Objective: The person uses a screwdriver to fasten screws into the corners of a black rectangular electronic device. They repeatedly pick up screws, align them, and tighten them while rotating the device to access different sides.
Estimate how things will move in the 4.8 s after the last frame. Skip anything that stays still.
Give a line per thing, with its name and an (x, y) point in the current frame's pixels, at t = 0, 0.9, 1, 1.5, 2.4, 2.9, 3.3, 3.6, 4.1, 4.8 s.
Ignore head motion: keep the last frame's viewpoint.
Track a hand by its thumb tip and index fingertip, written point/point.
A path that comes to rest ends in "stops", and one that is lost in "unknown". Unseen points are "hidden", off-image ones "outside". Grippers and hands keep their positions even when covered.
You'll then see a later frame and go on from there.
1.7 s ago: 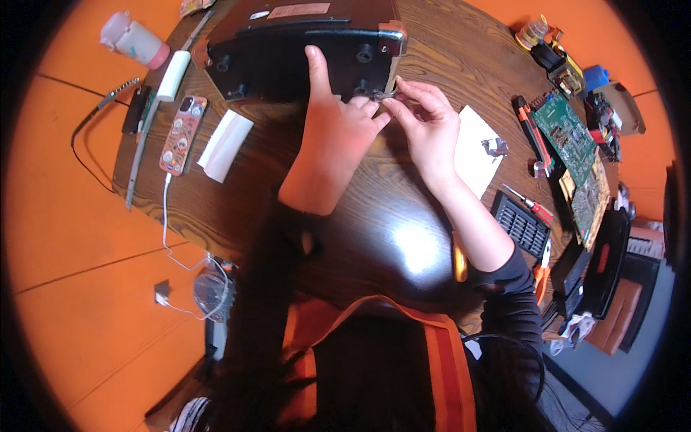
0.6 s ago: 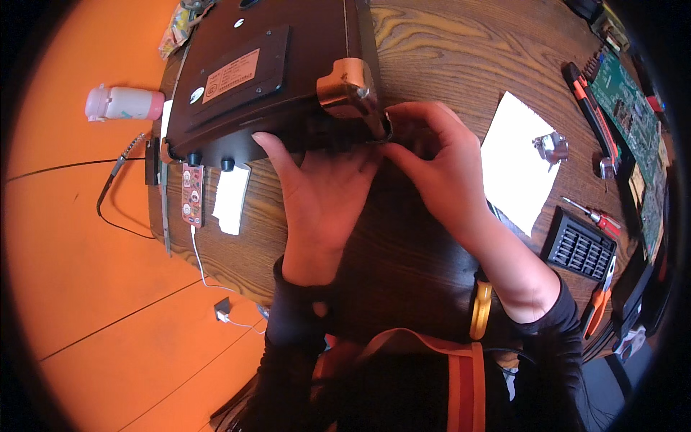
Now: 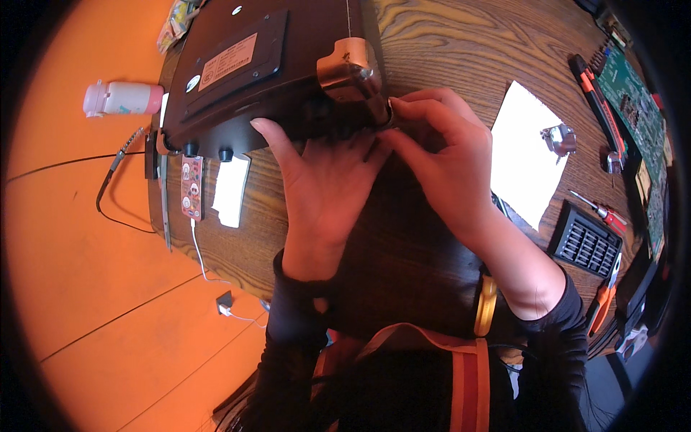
black rectangular speaker box: (270, 67) (283, 107) (281, 109) (276, 117) (289, 110) (284, 97) (279, 81) (284, 79) (287, 80) (286, 92)
chrome corner protector: (387, 119) (408, 108) (408, 108) (405, 107) (409, 106) (407, 108) (401, 110) (401, 111) (403, 110) (409, 106)
left hand: (245, 127)/(333, 90) (272, 108)/(361, 73) (270, 107)/(361, 71) (258, 111)/(364, 70) (276, 109)/(373, 84) (274, 109)/(364, 80) (278, 113)/(360, 81) (284, 112)/(365, 83) (289, 113)/(365, 87) (284, 118)/(357, 83)
right hand: (393, 136)/(397, 105) (404, 122)/(410, 97) (406, 120)/(412, 96) (404, 116)/(413, 99) (406, 116)/(415, 92) (400, 121)/(416, 97) (409, 116)/(414, 95) (517, 102)/(517, 72) (507, 184)/(508, 164) (411, 118)/(416, 92)

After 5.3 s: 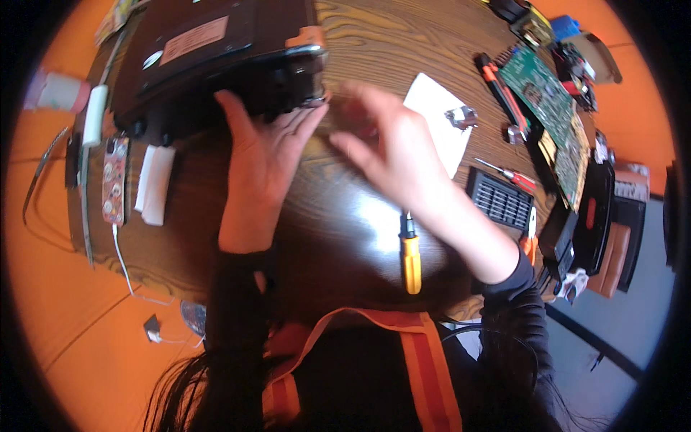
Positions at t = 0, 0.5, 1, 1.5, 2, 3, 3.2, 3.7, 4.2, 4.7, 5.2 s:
chrome corner protector: (314, 102) (316, 100) (321, 100) (331, 96) (331, 104) (331, 94) (328, 94) (325, 100) stops
left hand: (217, 93)/(274, 69) (223, 99)/(276, 72) (230, 95)/(288, 72) (241, 91)/(299, 76) (246, 96)/(304, 80) (255, 91)/(307, 100) (263, 86)/(312, 100) (287, 95)/(316, 124) (337, 142)/(341, 152) (359, 162)/(359, 166) (402, 215)/(413, 198)
right hand: (346, 139)/(346, 103) (472, 165)/(474, 156) (361, 116)/(361, 94) (340, 105)/(343, 90) (340, 113)/(340, 92) (337, 102)/(343, 83) (338, 101)/(347, 86) (332, 106)/(342, 92) (477, 124)/(476, 114) (463, 144)/(466, 141) (408, 209)/(397, 208)

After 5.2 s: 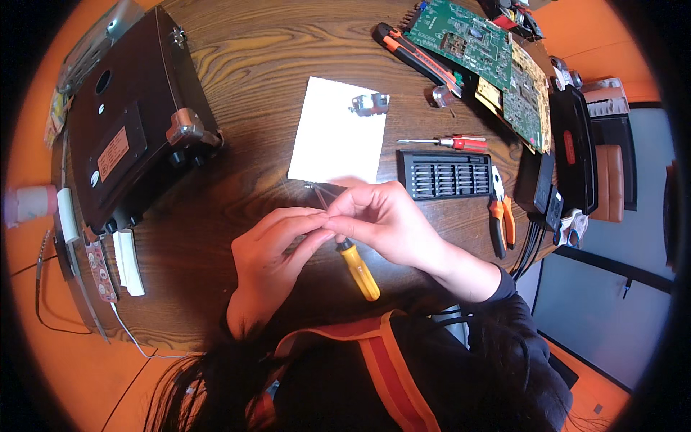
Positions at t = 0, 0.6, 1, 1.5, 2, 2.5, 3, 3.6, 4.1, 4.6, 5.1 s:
black rectangular speaker box: (138, 127) (138, 127) (138, 127) (138, 127) (138, 127) (138, 127) (138, 127) (138, 127) (138, 127) (131, 121) (122, 139)
yellow-handled screwdriver: (349, 252) (348, 248) (353, 255) (352, 260) (352, 252) (359, 255) (313, 233) (322, 169) (277, 89) (260, 82) (260, 82)
small screw: (326, 219) (298, 207) (299, 199) hidden hidden hidden (267, 162) (282, 99) hidden hidden hidden
left hand: (327, 231)/(328, 212) (291, 211)/(287, 203) (295, 203)/(293, 194) (293, 203)/(291, 197) (288, 209)/(290, 202) (287, 214)/(290, 204) (228, 186)/(226, 169) (124, 227)/(116, 216) (104, 263)/(92, 251) (104, 199)/(113, 178) (86, 221)/(102, 199)
right hand: (332, 222)/(324, 224) (348, 255)/(353, 232) (351, 266)/(358, 242) (350, 264)/(358, 250) (359, 257)/(362, 249) (353, 265)/(366, 255) (315, 240)/(328, 231) (323, 169)/(340, 164) (276, 85)/(291, 71) (222, 60)/(225, 77) (225, 50)/(222, 88)

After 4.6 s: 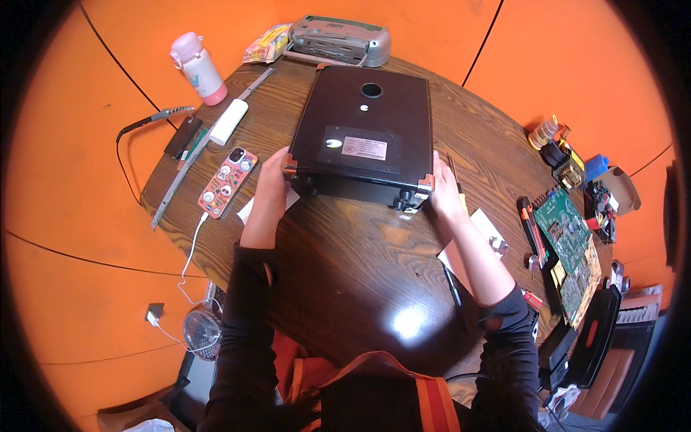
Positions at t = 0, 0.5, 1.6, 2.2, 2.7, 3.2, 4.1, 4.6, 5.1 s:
black rectangular speaker box: (362, 132) (362, 140) (346, 141) (345, 154) (347, 159) (346, 164) (346, 166) (344, 152) (355, 148)
chrome corner protector: (409, 213) hidden (412, 214) (411, 205) (408, 201) (408, 201) (405, 201) (399, 209) (389, 216)
left hand: (285, 150)/(303, 145) (267, 147)/(293, 151) (327, 172)/(328, 151) (329, 173)/(325, 150) (330, 174)/(328, 148) (331, 175)/(328, 147) (331, 174)/(329, 148) (313, 163)/(344, 156) (290, 164)/(354, 160)
right hand: (435, 152)/(421, 160) (446, 150)/(427, 171) (418, 207)/(422, 202) (414, 210)/(425, 186) (401, 206)/(421, 195) (404, 209)/(423, 195) (408, 209)/(428, 188) (393, 216)/(409, 197) (380, 225)/(396, 212)

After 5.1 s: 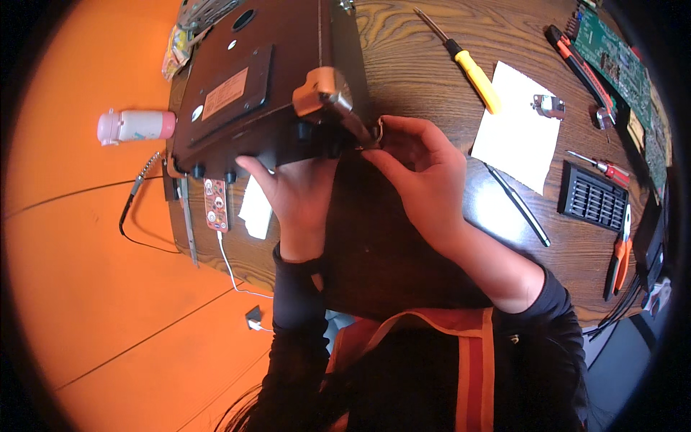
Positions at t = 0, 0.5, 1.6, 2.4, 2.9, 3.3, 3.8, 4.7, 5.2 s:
black rectangular speaker box: (270, 92) (275, 100) (303, 131) (304, 143) (292, 133) (288, 120) (285, 124) (281, 123) hidden
chrome corner protector: (374, 136) (371, 140) (385, 123) (384, 124) (383, 126) stops
left hand: (229, 156)/(285, 101) (237, 167)/(293, 113) (249, 141)/(319, 77) (224, 152)/(334, 76) (246, 143)/(339, 81) (242, 146)/(340, 96) stops
right hand: (370, 153)/(383, 123) (368, 158)/(377, 121) (384, 143)/(390, 103) (378, 136)/(392, 101) (374, 140)/(391, 111) (379, 136)/(391, 115) (377, 139)/(388, 116) (377, 141)/(388, 111) (376, 137)/(388, 110)

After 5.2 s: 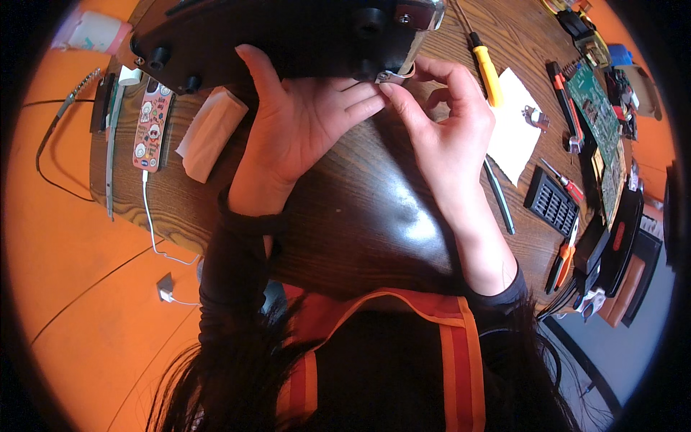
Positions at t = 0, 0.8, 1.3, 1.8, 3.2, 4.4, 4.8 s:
black rectangular speaker box: hidden hidden (289, 39) (290, 40) (279, 30) (291, 10) (298, 15)
slim dark precision screwdriver: (499, 197) (499, 197) (499, 197) (499, 197) (493, 186) (511, 226) hidden
right hand: (389, 86)/(414, 64) (393, 88)/(418, 67) (397, 88)/(418, 63) (398, 82)/(418, 55) (497, 211)/(510, 197) (431, 144)/(445, 112) (410, 86)/(422, 71)

